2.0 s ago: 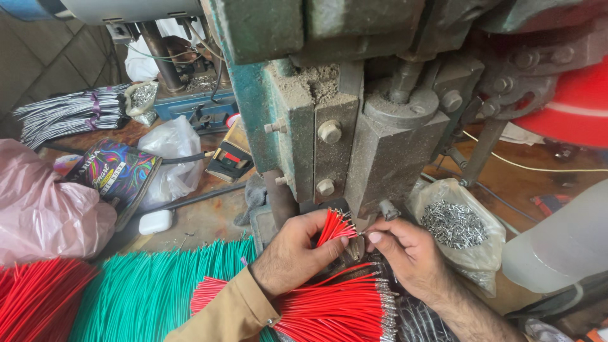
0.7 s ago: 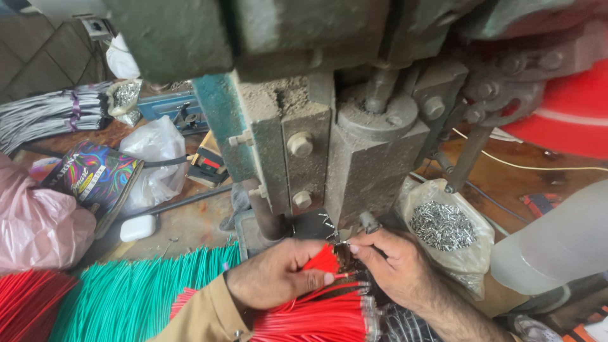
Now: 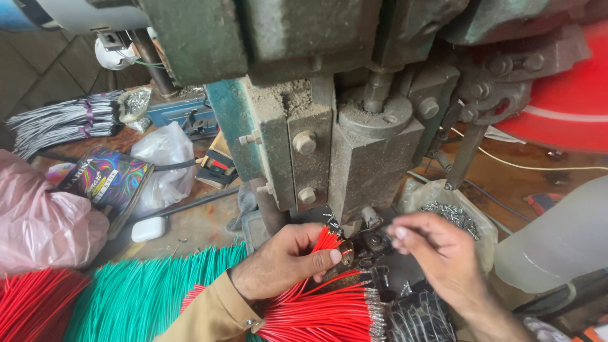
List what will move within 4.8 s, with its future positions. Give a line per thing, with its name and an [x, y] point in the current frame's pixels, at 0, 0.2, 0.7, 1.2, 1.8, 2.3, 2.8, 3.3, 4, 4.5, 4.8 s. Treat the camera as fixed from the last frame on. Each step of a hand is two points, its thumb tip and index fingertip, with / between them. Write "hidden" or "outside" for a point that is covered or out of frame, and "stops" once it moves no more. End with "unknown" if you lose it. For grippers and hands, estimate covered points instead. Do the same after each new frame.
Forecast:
left hand: [339, 256]/[338, 262] [336, 250]/[337, 253] [335, 247]/[333, 248] [335, 243]/[337, 247] [336, 245]/[338, 248] [333, 243]/[339, 248] [338, 253]/[340, 248] [334, 246]/[336, 248] [339, 254]/[337, 250] [337, 247]/[335, 247] [336, 245]/[335, 249]
right hand: [402, 234]/[396, 223] [416, 280]/[409, 262] [405, 274]/[402, 258] [363, 244]/[359, 244] [363, 245]/[359, 244] [393, 273]/[389, 264] [390, 254]/[381, 243] [362, 244]/[359, 243] [380, 260]/[371, 254] [396, 264]/[386, 252] [380, 244]/[372, 237]

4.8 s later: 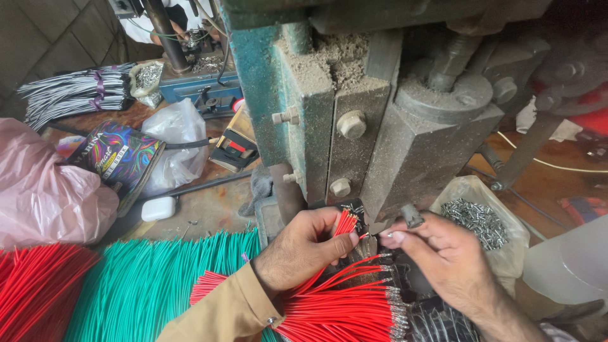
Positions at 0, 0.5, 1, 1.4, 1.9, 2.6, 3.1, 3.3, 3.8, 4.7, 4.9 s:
handful of small metal terminals: hidden hidden hidden hidden [442, 242] [424, 283] stops
right hand: [403, 241]/[394, 233] [383, 242]/[379, 242] [402, 253]/[392, 244] [450, 237]/[443, 217] [447, 248]/[444, 239] [428, 267]/[425, 257] [423, 259]/[427, 246] [427, 259]/[425, 249] [427, 253]/[419, 235] [383, 239]/[380, 241] [382, 240]/[379, 238]

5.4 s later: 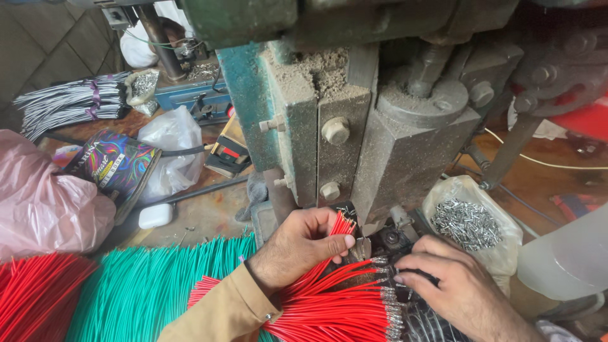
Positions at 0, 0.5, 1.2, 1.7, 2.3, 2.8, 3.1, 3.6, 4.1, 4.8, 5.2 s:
right hand: [403, 280]/[401, 264] [385, 241]/[380, 235] [385, 252]/[377, 243] [417, 254]/[412, 251] [378, 241]/[376, 242] [379, 244]/[372, 240] [405, 288]/[400, 277] [384, 244]/[377, 240] [380, 241]/[376, 242] [420, 259]/[417, 252] [382, 238]/[380, 240]

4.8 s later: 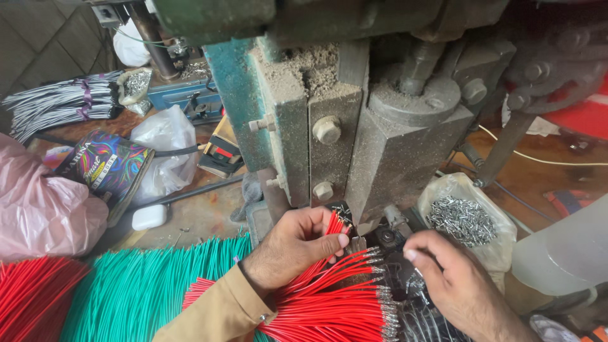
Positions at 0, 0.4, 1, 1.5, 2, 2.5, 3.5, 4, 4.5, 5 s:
right hand: [416, 257]/[412, 250] [378, 237]/[375, 238] [372, 240]/[368, 238] [426, 274]/[422, 261] [396, 241]/[385, 232] [378, 242]/[378, 244] [405, 245]/[395, 238] [374, 240]/[371, 241] [386, 253]/[377, 247] [411, 253]/[399, 244]

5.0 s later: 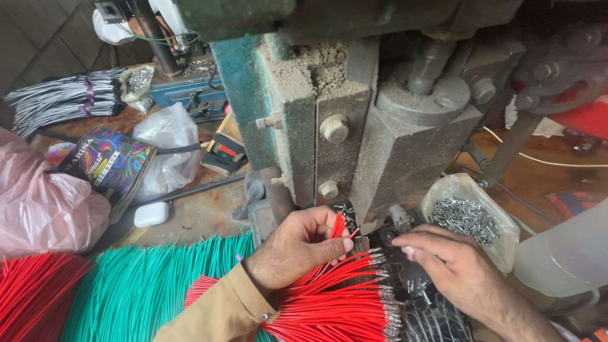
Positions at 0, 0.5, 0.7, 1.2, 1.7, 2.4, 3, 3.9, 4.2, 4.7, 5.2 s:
right hand: [413, 253]/[401, 244] [379, 236]/[378, 236] [382, 234]/[379, 235] [375, 238]/[374, 240] [412, 280]/[411, 267] [387, 242]/[381, 232] [377, 241]/[374, 239] [419, 281]/[418, 273] [426, 256]/[418, 242] [377, 239]/[373, 240] [375, 239]/[371, 238]

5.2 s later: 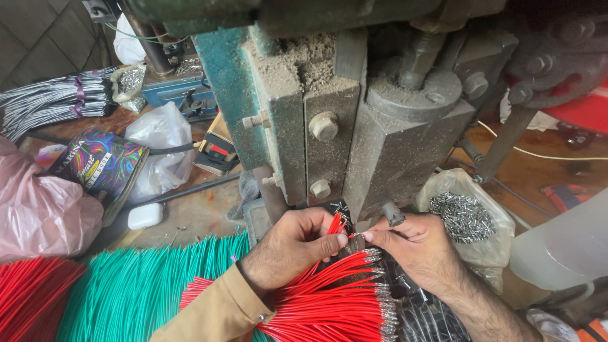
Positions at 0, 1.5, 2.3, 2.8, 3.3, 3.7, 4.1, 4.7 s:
left hand: [345, 240]/[343, 243] [341, 238]/[338, 244] [348, 254]/[344, 250] [343, 243]/[340, 240] stops
right hand: [371, 236]/[368, 235] [378, 231]/[374, 229] [395, 254]/[385, 246] [403, 242]/[395, 237] [371, 236]/[369, 237] [372, 237]/[368, 237] [376, 244]/[368, 237] [402, 259]/[400, 253]

